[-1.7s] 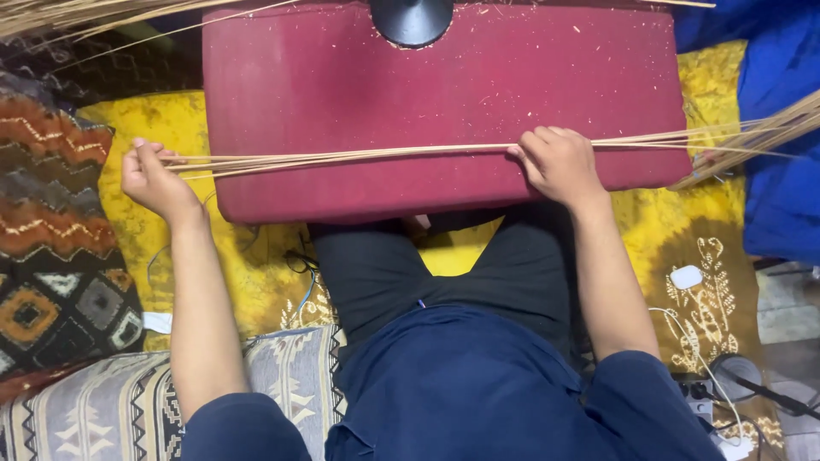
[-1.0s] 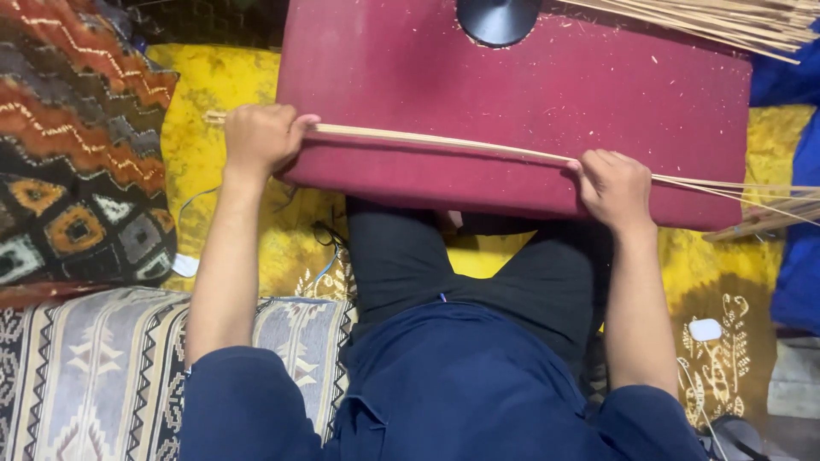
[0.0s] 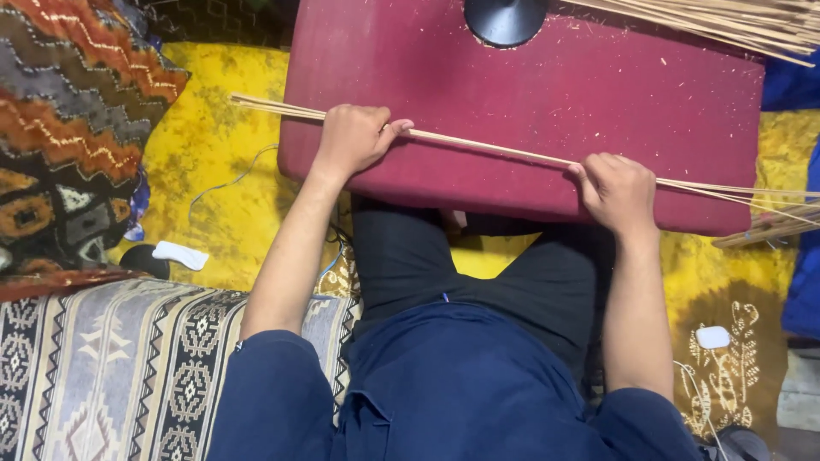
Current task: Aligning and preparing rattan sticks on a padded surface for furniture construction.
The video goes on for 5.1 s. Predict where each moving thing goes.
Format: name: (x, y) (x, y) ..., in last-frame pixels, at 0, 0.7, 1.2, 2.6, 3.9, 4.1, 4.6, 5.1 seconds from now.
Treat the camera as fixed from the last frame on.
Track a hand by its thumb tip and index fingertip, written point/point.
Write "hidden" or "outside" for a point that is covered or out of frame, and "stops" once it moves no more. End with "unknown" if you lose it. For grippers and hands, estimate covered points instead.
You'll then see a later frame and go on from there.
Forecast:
small bundle of rattan sticks: (551, 160) (554, 161) (553, 165) (589, 22) (544, 40) (507, 38) (547, 37) (558, 30)
left hand: (408, 127)/(377, 132) (414, 136)/(374, 133) (415, 143)/(374, 135) (515, 83)/(508, 115) (504, 92)/(499, 128) (503, 93)/(505, 124) (545, 77)/(544, 119) (532, 81)/(533, 125)
right hand: (571, 165)/(590, 178) (572, 165)/(593, 180) (577, 169)/(596, 184) (489, 157)/(480, 129) (501, 155)/(487, 131) (506, 157)/(504, 147) (526, 164)/(524, 151) (524, 180)/(527, 148)

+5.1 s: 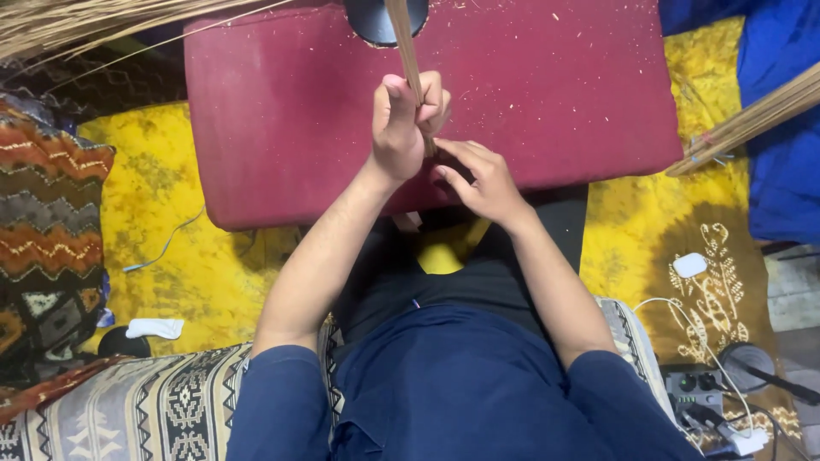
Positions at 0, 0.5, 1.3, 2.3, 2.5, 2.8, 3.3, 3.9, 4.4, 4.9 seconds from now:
small bundle of rattan sticks: (402, 32) (452, 46) (456, 43) (616, 79) (585, 104) (522, 116) (501, 119) (488, 155) stops
left hand: (390, 90)/(420, 125) (410, 97)/(430, 129) (409, 99)/(429, 134) (431, 132)/(423, 158) (367, 149)/(356, 161) (286, 165)/(262, 174) (261, 168)/(235, 178) (247, 174)/(221, 184) (320, 165)/(293, 167) (329, 159)/(298, 163)
right hand: (444, 173)/(436, 142) (431, 163)/(424, 154) (434, 161)/(430, 162) (495, 112)/(499, 108) (504, 118)/(504, 116) (541, 104)/(531, 109) (509, 134)/(517, 168) (471, 155)/(460, 151) (472, 151)/(466, 148) (474, 151)/(469, 147)

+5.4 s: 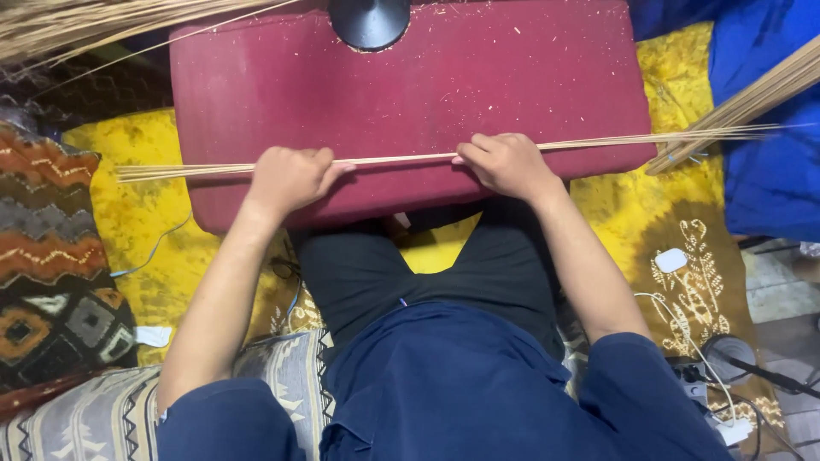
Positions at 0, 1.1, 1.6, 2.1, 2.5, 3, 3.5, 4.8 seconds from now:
small bundle of rattan sticks: (455, 155) (407, 140) (404, 149) (394, 157) (381, 156) (389, 151) (366, 161) (332, 164)
left hand: (345, 167)/(318, 168) (328, 158)/(298, 159) (349, 164)/(320, 163) (335, 170)/(307, 173) (323, 168)/(294, 172) (357, 162)/(331, 162) (339, 169)/(315, 173) (286, 163)/(259, 181)
right hand: (463, 153)/(464, 153) (496, 133)/(511, 138) (495, 138)/(510, 143) (492, 140)/(515, 144) (498, 140)/(521, 143) (496, 142)/(519, 145) (500, 140)/(525, 140) (564, 135)/(597, 149)

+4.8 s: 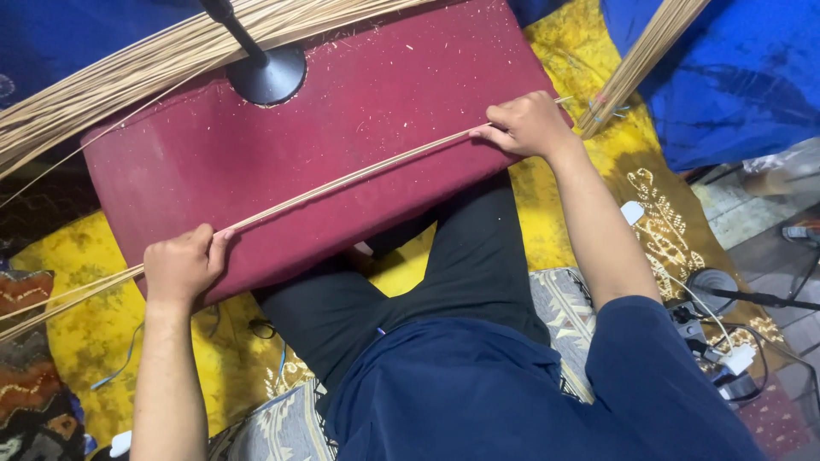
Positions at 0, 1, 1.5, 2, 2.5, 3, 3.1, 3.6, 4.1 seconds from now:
small bundle of rattan sticks: (263, 215) (261, 218) (249, 227) (232, 232) (240, 218) (301, 186) (301, 183) (317, 180) (379, 155)
left hand: (221, 226)/(201, 251) (224, 227)/(202, 253) (291, 216)/(265, 227) (363, 182)/(344, 193) (353, 173)/(338, 183) (315, 173)/(299, 185) (321, 169)/(305, 183) (333, 176)/(315, 184) (277, 205)/(259, 213)
right hand: (473, 125)/(507, 130) (472, 127)/(512, 133) (453, 154)/(483, 148) (429, 148)/(453, 141) (444, 120)/(471, 117) (510, 74)/(529, 55) (511, 78)/(527, 57) (421, 144)/(441, 139) (420, 142)/(445, 131)

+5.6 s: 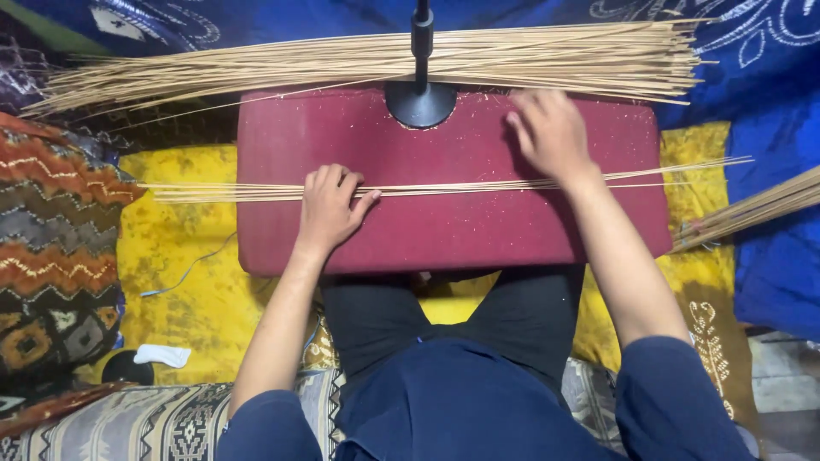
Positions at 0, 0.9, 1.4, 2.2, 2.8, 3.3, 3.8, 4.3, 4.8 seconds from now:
single rattan stick: hidden (510, 4) (530, 24) (584, 135) (570, 190) (560, 205) (546, 214) (535, 214) (529, 218)
left hand: (378, 195)/(361, 182) (379, 187)/(368, 182) (479, 185)/(486, 174) (343, 248)/(349, 244) (397, 228)/(400, 225) (396, 231)/(397, 230) (400, 219)/(397, 215) (409, 220)/(409, 219) (408, 221)/(408, 220)
right hand: (512, 118)/(512, 102) (532, 67)/(525, 60) (504, 99)/(499, 90) (507, 168)/(506, 166) (470, 212)/(470, 208) (506, 209)/(504, 213) (537, 207)/(537, 215) stops

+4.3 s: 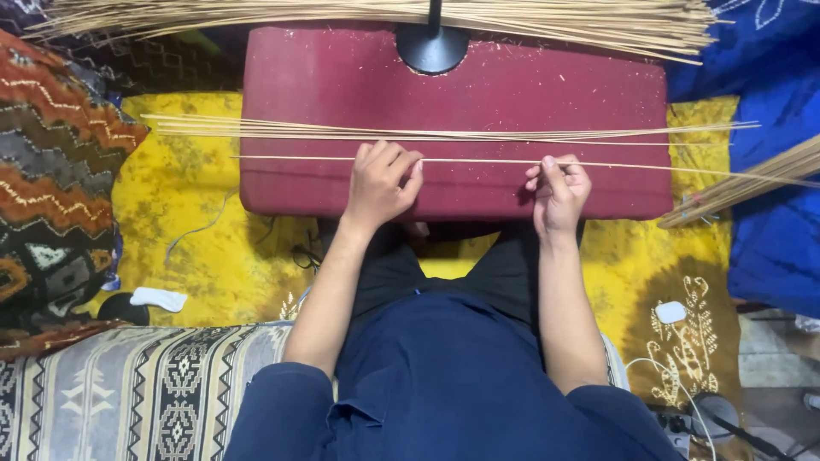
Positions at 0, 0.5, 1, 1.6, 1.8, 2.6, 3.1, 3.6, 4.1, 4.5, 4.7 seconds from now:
single rattan stick: (551, 163) (544, 167) (550, 167) (552, 166) (557, 166) (558, 163) (510, 157) (512, 157) (512, 159) (495, 168) (503, 176)
left hand: (421, 160)/(421, 159) (419, 162)/(419, 162) (422, 162)/(422, 162) (423, 163)/(422, 164) (427, 162)/(422, 163) (406, 167)/(409, 162) (347, 163)/(354, 151) (366, 158)/(372, 154) (378, 156)/(383, 154) (430, 164)/(436, 161) (461, 172)/(465, 168)
right hand: (551, 158)/(551, 165) (547, 162)/(551, 172) (547, 164)/(550, 172) (548, 162)/(549, 171) (547, 162)/(549, 170) (558, 158)/(553, 163) (588, 155)/(580, 155) (587, 157)/(578, 157) (581, 157)/(572, 159) (556, 165)/(548, 167) (531, 177)/(525, 178)

